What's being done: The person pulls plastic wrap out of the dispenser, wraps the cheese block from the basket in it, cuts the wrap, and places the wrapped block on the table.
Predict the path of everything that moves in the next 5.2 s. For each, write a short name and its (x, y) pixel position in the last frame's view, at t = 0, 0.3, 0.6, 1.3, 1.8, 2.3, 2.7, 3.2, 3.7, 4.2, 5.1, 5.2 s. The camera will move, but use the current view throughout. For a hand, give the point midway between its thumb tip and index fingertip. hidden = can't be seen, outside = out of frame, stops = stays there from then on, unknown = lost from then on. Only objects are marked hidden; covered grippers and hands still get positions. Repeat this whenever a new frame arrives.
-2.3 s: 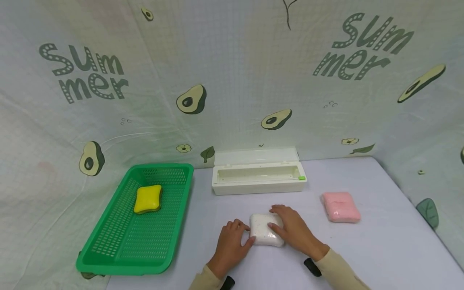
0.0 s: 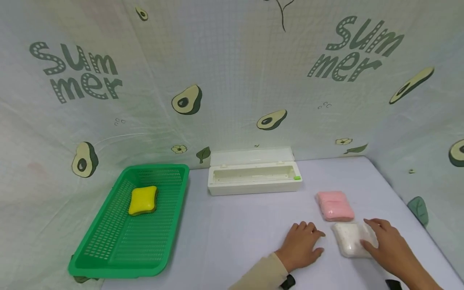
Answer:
white wrapped block: (354, 239) (358, 236) (364, 232) stops
left hand: (328, 245) (284, 211) (246, 188) (232, 180) (231, 182) (229, 181) (226, 183) (225, 187) (224, 189) stops
right hand: (368, 237) (322, 209) (295, 189) (281, 179) (281, 181) (283, 179) (287, 178) (289, 181) (291, 185) (292, 186) (295, 191) (296, 191)

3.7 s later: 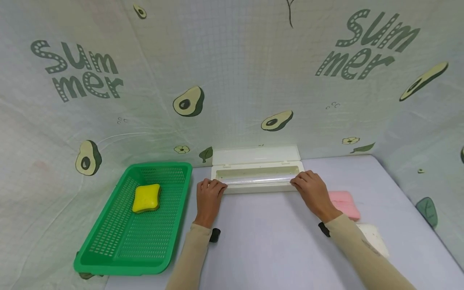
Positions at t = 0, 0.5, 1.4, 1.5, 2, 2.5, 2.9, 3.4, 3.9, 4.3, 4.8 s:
clear plastic wrap sheet: (258, 180) (258, 182) (258, 184) (258, 184) (259, 185) (260, 185) (260, 186) (261, 187) (261, 188) stops
left hand: (227, 189) (226, 191) (225, 190) (224, 190) (224, 191) (223, 193) (223, 194) (222, 194) (221, 196) (220, 197) (219, 200)
right hand: (296, 185) (297, 187) (300, 192) (300, 192) (302, 192) (304, 193) (305, 194) (307, 195) (308, 197) stops

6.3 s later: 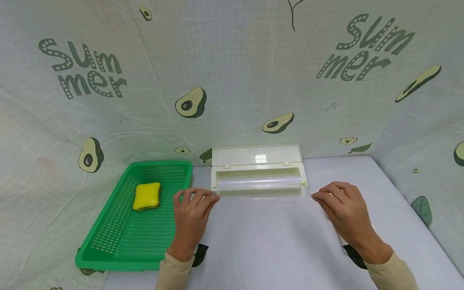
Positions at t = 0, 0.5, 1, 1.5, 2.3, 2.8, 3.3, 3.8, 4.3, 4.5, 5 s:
clear plastic wrap sheet: (263, 192) (264, 193) (264, 193) (265, 194) (265, 196) (266, 199) (267, 201) (269, 204) (270, 208) (270, 208) (272, 215)
left hand: (217, 200) (217, 202) (216, 203) (214, 204) (211, 206) (210, 211) (209, 217) (207, 221) (206, 225) (207, 228) (215, 252)
right hand: (321, 200) (325, 202) (328, 203) (331, 205) (339, 206) (341, 210) (347, 213) (356, 219) (361, 225) unknown

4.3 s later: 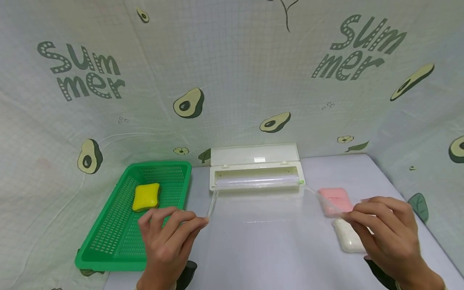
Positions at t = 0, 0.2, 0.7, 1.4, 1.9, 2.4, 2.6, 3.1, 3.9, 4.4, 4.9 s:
yellow cheese block: (146, 197) (146, 197) (146, 197) (146, 197) (146, 197) (146, 197) (146, 197) (149, 196) (150, 196) (151, 194) (158, 189)
clear plastic wrap sheet: (266, 205) (266, 205) (269, 212) (261, 229) stops
left hand: (204, 223) (204, 226) (212, 249) (225, 281) (225, 289) (202, 249) (179, 221) (153, 200) (150, 200) (151, 196) (155, 190)

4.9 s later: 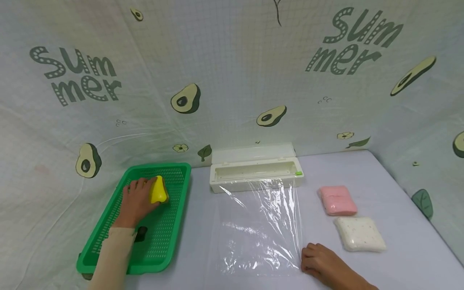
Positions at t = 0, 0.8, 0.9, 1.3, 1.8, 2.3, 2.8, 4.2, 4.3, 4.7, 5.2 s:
yellow cheese block: (157, 191) (202, 203) (214, 208) (250, 225) (267, 238) (268, 240) (264, 238) stops
left hand: (154, 192) (201, 204) (214, 209) (253, 227) (271, 240) (275, 246) (241, 274) (235, 259) (237, 261) (235, 258) (259, 255)
right hand: (307, 278) (307, 279) (307, 279) (307, 279) (308, 279) (306, 278) (306, 276) (303, 243) (302, 243) (302, 242) (274, 249)

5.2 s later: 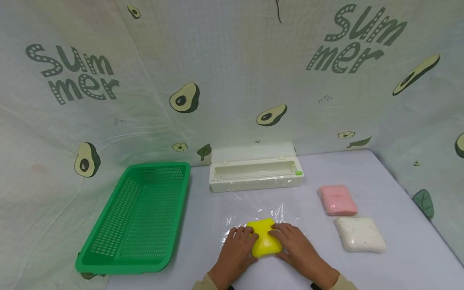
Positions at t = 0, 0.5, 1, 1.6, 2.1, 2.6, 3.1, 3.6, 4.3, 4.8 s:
yellow cheese block: (264, 238) (263, 225) (258, 209) (256, 203) (256, 199) stops
clear plastic wrap sheet: (261, 222) (260, 214) (257, 207) (255, 201) stops
left hand: (258, 255) (261, 235) (261, 222) (256, 211) (257, 203) (258, 203) (275, 190) (288, 180) (300, 175) (302, 173)
right hand: (274, 249) (272, 226) (266, 203) (260, 203) (261, 201) (289, 181) (298, 175) stops

